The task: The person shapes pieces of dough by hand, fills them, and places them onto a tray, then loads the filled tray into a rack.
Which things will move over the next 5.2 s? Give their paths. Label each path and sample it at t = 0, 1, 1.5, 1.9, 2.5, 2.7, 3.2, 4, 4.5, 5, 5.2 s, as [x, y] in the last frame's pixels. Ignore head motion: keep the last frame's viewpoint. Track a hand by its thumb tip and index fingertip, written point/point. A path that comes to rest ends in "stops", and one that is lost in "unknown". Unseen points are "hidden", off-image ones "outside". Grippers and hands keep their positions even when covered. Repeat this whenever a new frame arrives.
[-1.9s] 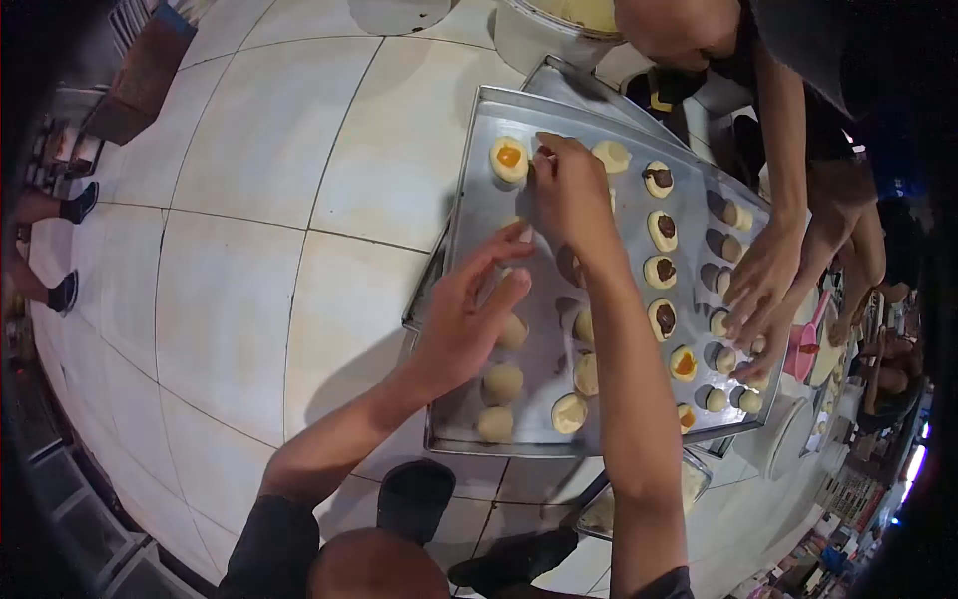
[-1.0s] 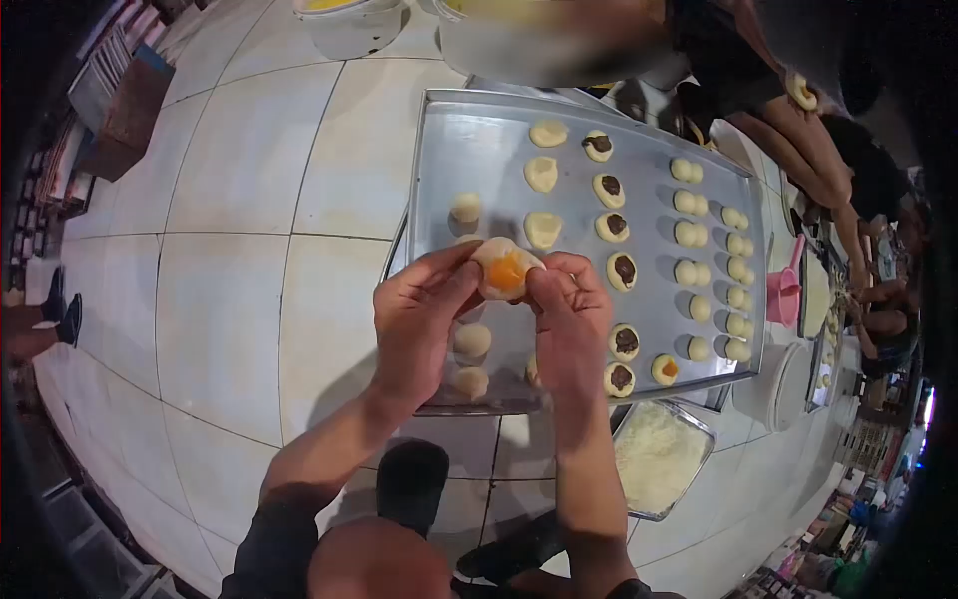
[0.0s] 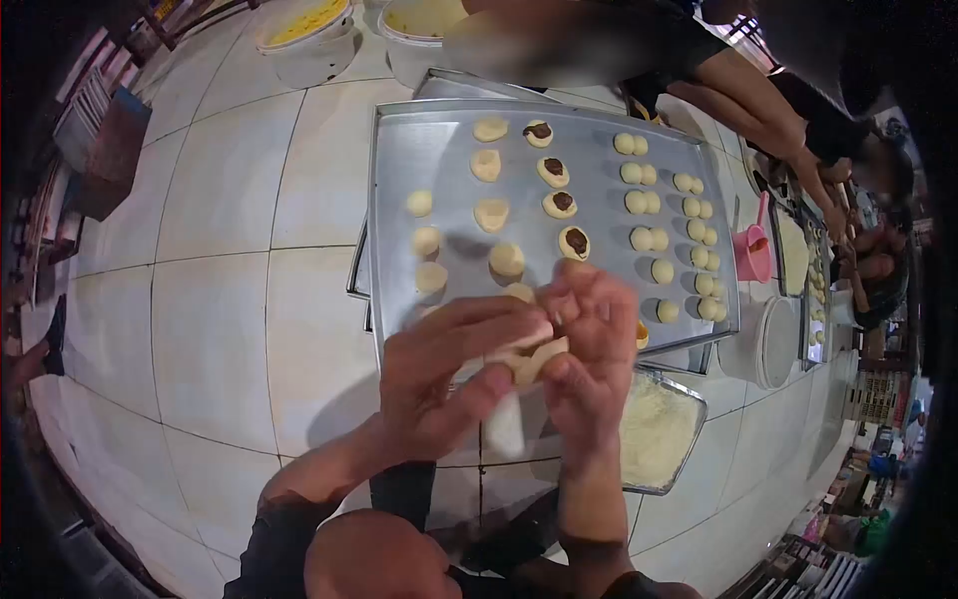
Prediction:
dough piece with orange filling: [530, 356] [497, 332] [484, 322] [435, 300] [402, 229] [413, 160] stops
left hand: [509, 355]/[517, 296] [499, 323]/[530, 287] [479, 339]/[477, 287] [413, 306]/[426, 274] [345, 239]/[397, 227] [327, 225]/[373, 208] [326, 210]/[360, 189] [414, 320]/[438, 299] [479, 355]/[497, 338] [457, 342]/[467, 316] [489, 382]/[484, 338]
right hand: [514, 355]/[528, 310] [498, 377]/[498, 354] [497, 339]/[501, 314] [444, 333]/[443, 302] [403, 241]/[403, 207] [410, 165]/[420, 149] [437, 140]/[446, 124] [515, 352]/[512, 333] [522, 367]/[522, 350] [545, 350]/[549, 327] [529, 377]/[551, 348]

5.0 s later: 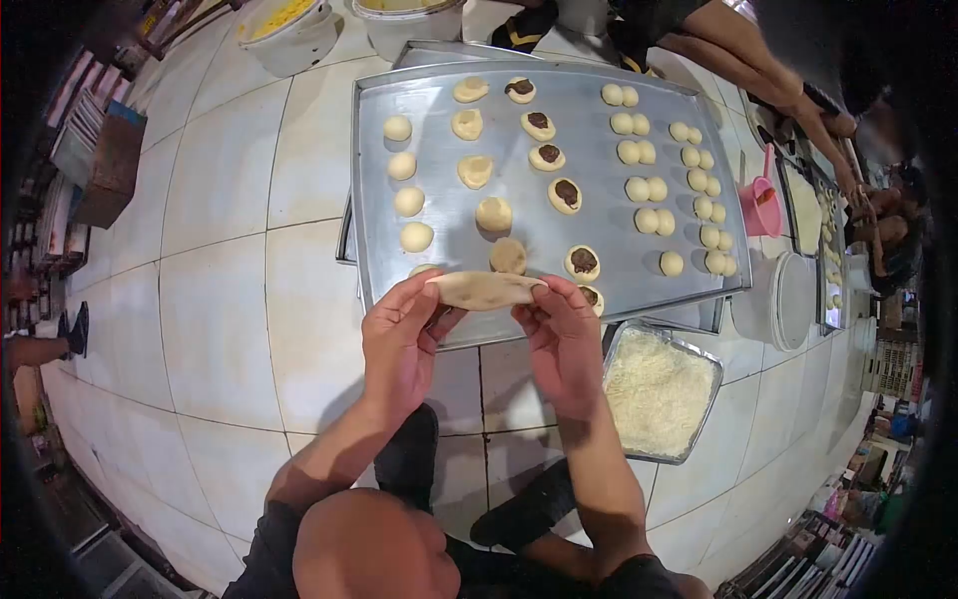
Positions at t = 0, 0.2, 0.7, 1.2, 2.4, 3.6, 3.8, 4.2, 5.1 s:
dough piece with pale filling: [485, 289] [498, 291] [498, 333] [487, 333] [473, 327] [477, 302] [479, 312] [477, 305] [450, 305]
left hand: [439, 295]/[451, 270] [469, 332]/[464, 288] [491, 353]/[488, 294] [490, 320]/[495, 286] [484, 317]/[507, 242] [464, 307]/[475, 276] [455, 314]/[484, 296] [426, 319]/[458, 312] [444, 332]/[446, 301]
right hand: [535, 301]/[538, 277] [514, 327]/[533, 293] [510, 359]/[527, 319] [497, 346]/[501, 329] [498, 349]/[488, 333] [505, 334]/[498, 312] [498, 324]/[497, 299] [489, 308]/[493, 294] [529, 254]/[526, 238]

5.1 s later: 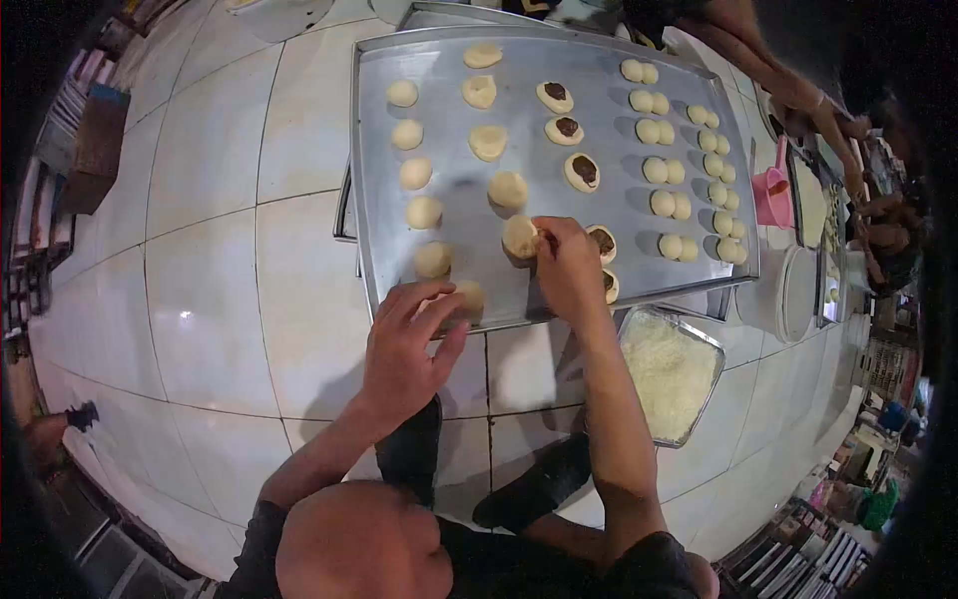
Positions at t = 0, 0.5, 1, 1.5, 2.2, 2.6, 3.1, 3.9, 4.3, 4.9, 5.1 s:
dough piece with pale filling: [521, 237] [488, 268] [499, 269] [492, 318] [519, 352] [486, 342] [480, 293] [465, 277] [463, 257] stops
dough piece with pale filling: [507, 190] [507, 190] [507, 190] [507, 190] [507, 190] [507, 190] [507, 190] [507, 190] [507, 190] [499, 194] [485, 218]
left hand: [454, 325]/[457, 292] [457, 286]/[476, 265] [452, 304]/[445, 258] [474, 316]/[481, 254] [524, 367]/[529, 287] [485, 266]/[525, 224] [480, 315]/[483, 252] [414, 281]/[461, 272] [424, 296]/[425, 258] [433, 278]/[436, 244] [439, 256]/[446, 230]
right hand: [546, 240]/[543, 222] [514, 280]/[514, 265] [530, 294]/[542, 270] [499, 363]/[507, 338] [511, 364]/[503, 340] [503, 359]/[495, 331] [488, 324]/[488, 290] [482, 289]/[482, 262] [463, 274]/[468, 239] [515, 200]/[518, 181] [511, 231]/[505, 214]

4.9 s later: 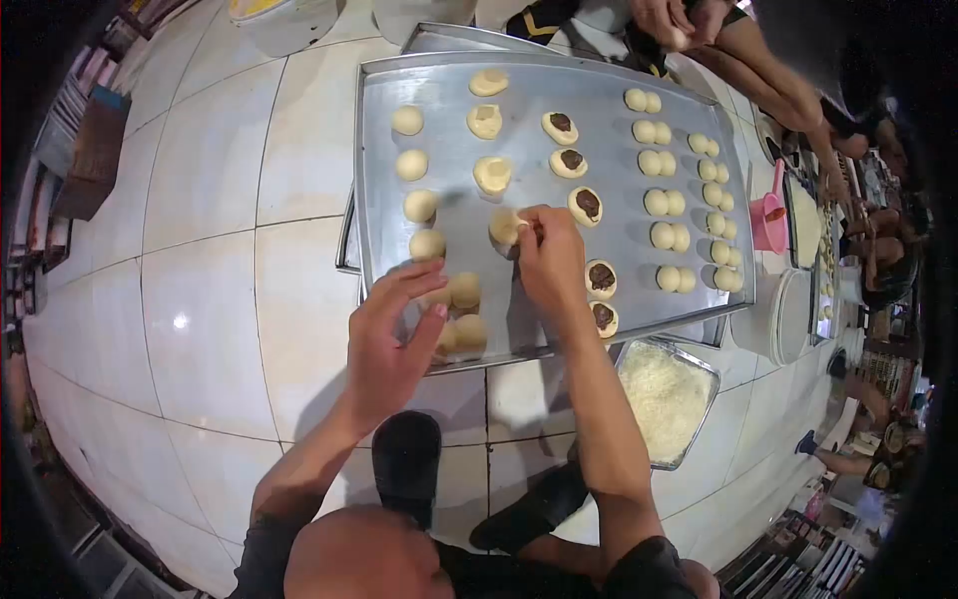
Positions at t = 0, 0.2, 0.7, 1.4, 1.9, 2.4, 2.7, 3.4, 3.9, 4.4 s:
dough piece with pale filling: [506, 226] [494, 253] [487, 283] [514, 353] [497, 365] [479, 394] [498, 341] [466, 302] [469, 247] [456, 239]
left hand: [442, 315]/[446, 280] [450, 294]/[456, 267] [436, 298]/[440, 263] [501, 369]/[503, 304] [490, 359]/[511, 303] [509, 351]/[536, 290] [494, 353]/[504, 285] [441, 301]/[459, 271] [415, 287]/[413, 251] [411, 276]/[399, 230]
right hand: [521, 232]/[524, 211] [519, 266]/[513, 248] [553, 290]/[549, 269] [524, 371]/[531, 346] [502, 385]/[498, 369] [498, 396]/[494, 381] [509, 363]/[511, 338] [481, 320]/[474, 293] [474, 263]/[481, 232] [482, 217]/[491, 193]

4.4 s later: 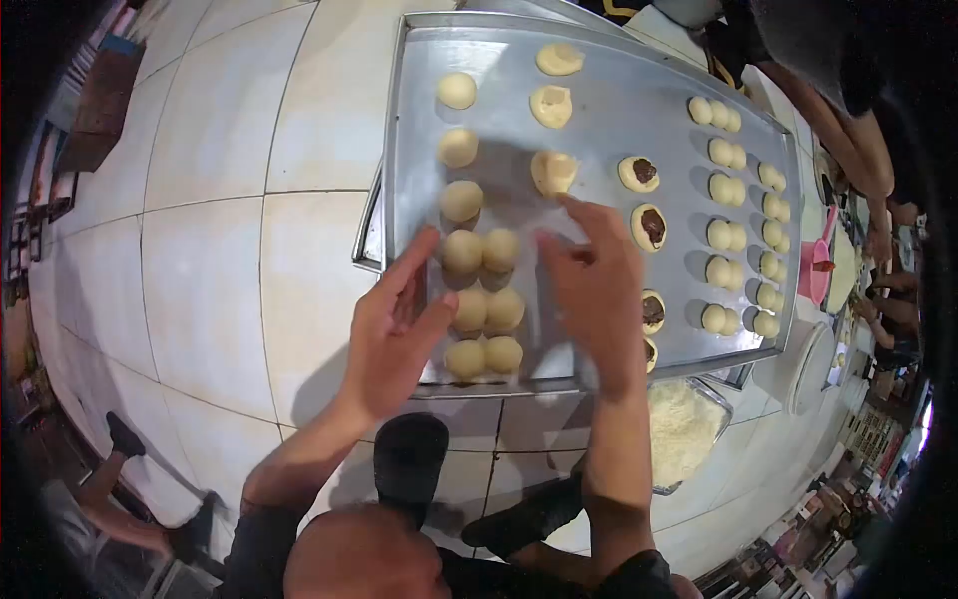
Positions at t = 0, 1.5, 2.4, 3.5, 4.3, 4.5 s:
dough piece with pale filling: [554, 172] [538, 391] [542, 457] [522, 393] [493, 205] [502, 200]
left hand: [450, 307]/[440, 240] [561, 472]/[551, 388] [565, 472]/[604, 411] [494, 412]/[524, 364] [417, 227]/[442, 197] [410, 226]/[433, 199]
right hand: [546, 239]/[560, 209] [544, 447]/[570, 445] [573, 494]/[571, 490] [540, 440]/[541, 429] [491, 208]/[503, 188] [536, 171]/[544, 153]

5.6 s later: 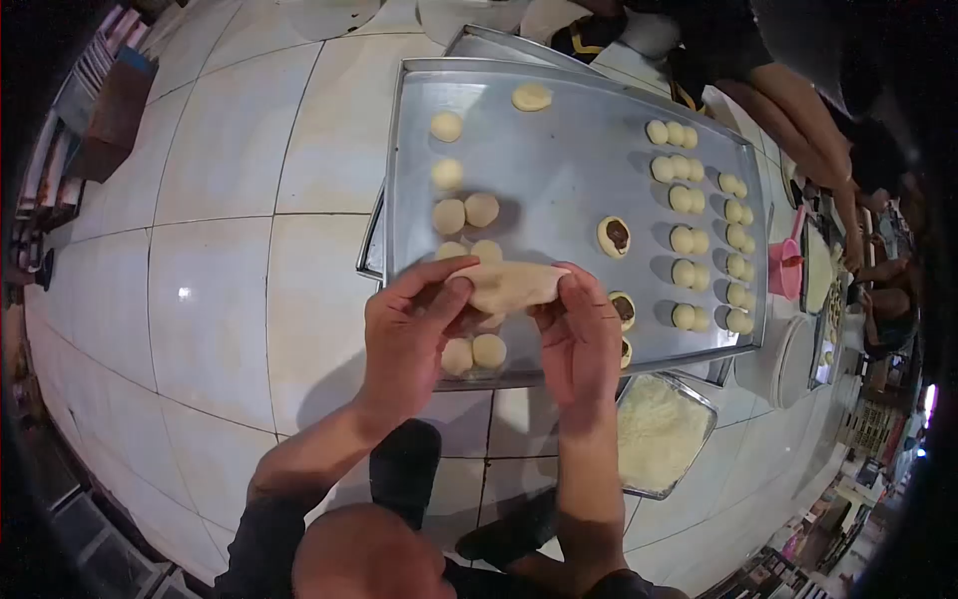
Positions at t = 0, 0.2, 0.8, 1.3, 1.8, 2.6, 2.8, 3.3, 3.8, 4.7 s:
dough piece with pale filling: [509, 286] [522, 313] [536, 439] [509, 439] [492, 451] [515, 382] [498, 368] [504, 209] [474, 164] [466, 158]
dough piece with pale filling: [531, 97] [531, 97] [531, 97] [531, 97] [531, 97] [531, 97] [531, 97] [531, 97] [531, 97] [480, 210]
left hand: [470, 294]/[472, 257] [508, 366]/[502, 296] [551, 471]/[588, 400] [519, 439]/[557, 372] [520, 419]/[536, 355] [491, 387]/[504, 339] [465, 360]/[495, 333] [391, 265]/[452, 246] [420, 172]/[439, 164] [437, 202]/[455, 182]
right hand: [557, 291]/[550, 260] [548, 363]/[571, 322] [571, 441]/[582, 413] [531, 447]/[528, 433] [511, 457]/[519, 446] [531, 405]/[538, 389] [518, 378]/[516, 367] [502, 223]/[511, 200] [489, 145]/[498, 139] [499, 205]/[494, 174]

